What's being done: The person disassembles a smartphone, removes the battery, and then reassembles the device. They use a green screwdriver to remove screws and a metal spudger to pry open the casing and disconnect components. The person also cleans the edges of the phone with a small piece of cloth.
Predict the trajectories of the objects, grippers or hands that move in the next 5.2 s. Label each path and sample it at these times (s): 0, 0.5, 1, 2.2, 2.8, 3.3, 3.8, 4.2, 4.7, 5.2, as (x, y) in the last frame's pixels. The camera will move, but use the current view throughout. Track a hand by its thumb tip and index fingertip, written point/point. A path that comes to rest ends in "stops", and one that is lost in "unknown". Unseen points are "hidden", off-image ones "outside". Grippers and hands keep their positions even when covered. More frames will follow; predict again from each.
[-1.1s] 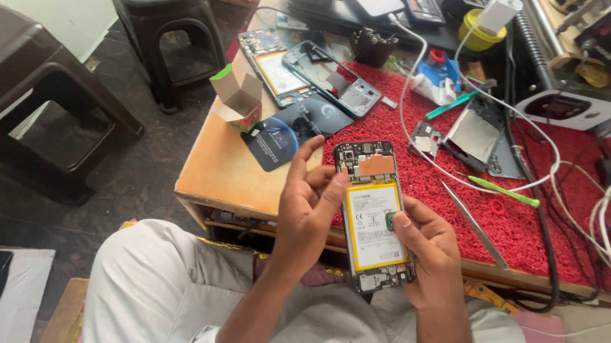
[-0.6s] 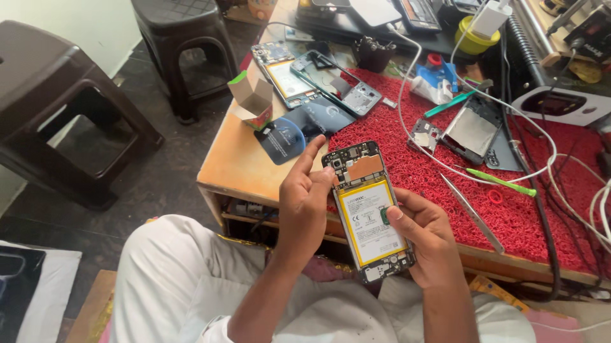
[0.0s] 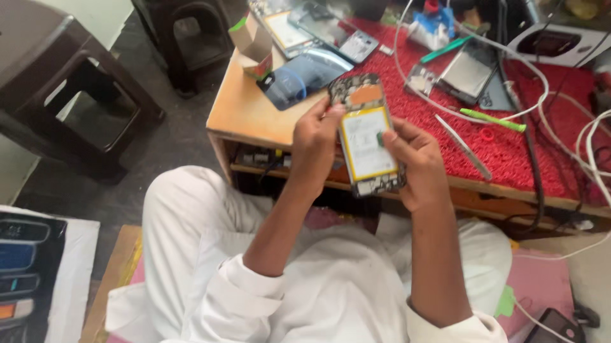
black smartphone with exposed yellow-edged battery: (367, 135) (358, 109) (369, 80) (354, 110) (343, 105) (353, 117) (348, 135) (346, 139) (352, 134) (355, 137)
small thin metal pry blade: hidden hidden hidden (409, 123) (396, 86) (401, 92) (404, 122) (401, 125) (402, 100) (403, 115)
left hand: (339, 111)/(349, 103) (347, 97)/(328, 67) (389, 69)/(338, 44) (353, 87)/(367, 60) (317, 74)/(365, 60) (361, 101)/(372, 76) (351, 105)/(368, 100) (353, 113)/(366, 104) (360, 123)/(377, 112) (362, 136)/(378, 132)
right hand: (385, 138)/(375, 124) (390, 156)/(377, 123) (394, 136)/(405, 89) (408, 137)/(408, 125) (393, 91)/(394, 83) (399, 96)/(404, 86) (403, 124)/(403, 119) (401, 127)/(401, 123) (397, 105)/(402, 94) (398, 118)/(404, 104)

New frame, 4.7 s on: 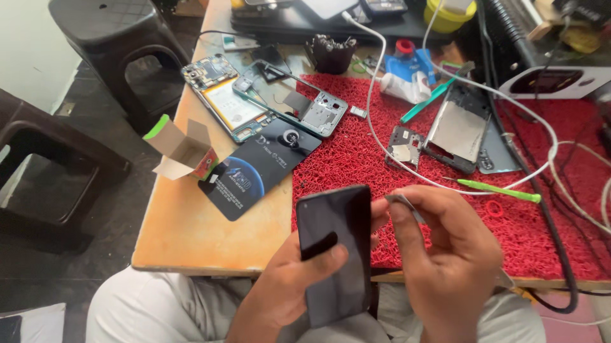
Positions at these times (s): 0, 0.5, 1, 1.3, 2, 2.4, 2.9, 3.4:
black smartphone with exposed yellow-edged battery: (335, 254) (341, 248) (343, 248) (343, 253) (344, 254) (349, 261) (360, 280) (375, 298)
small thin metal pry blade: (402, 201) (404, 215) (400, 215) (386, 210) (391, 202) (404, 214) hidden hidden
left hand: (345, 249)/(368, 207) (350, 260)/(373, 227) (352, 261)/(372, 228) (354, 268)/(367, 242) (355, 264)/(378, 237) (352, 274)/(378, 242) (354, 306)/(388, 248) (367, 321)/(395, 260)
right hand: (395, 208)/(400, 192) (398, 216)/(404, 200) (394, 215)/(402, 200) (382, 222)/(389, 205) (398, 218)/(392, 196) (416, 226)/(402, 210) (426, 280)/(413, 257) (452, 324)/(449, 313)

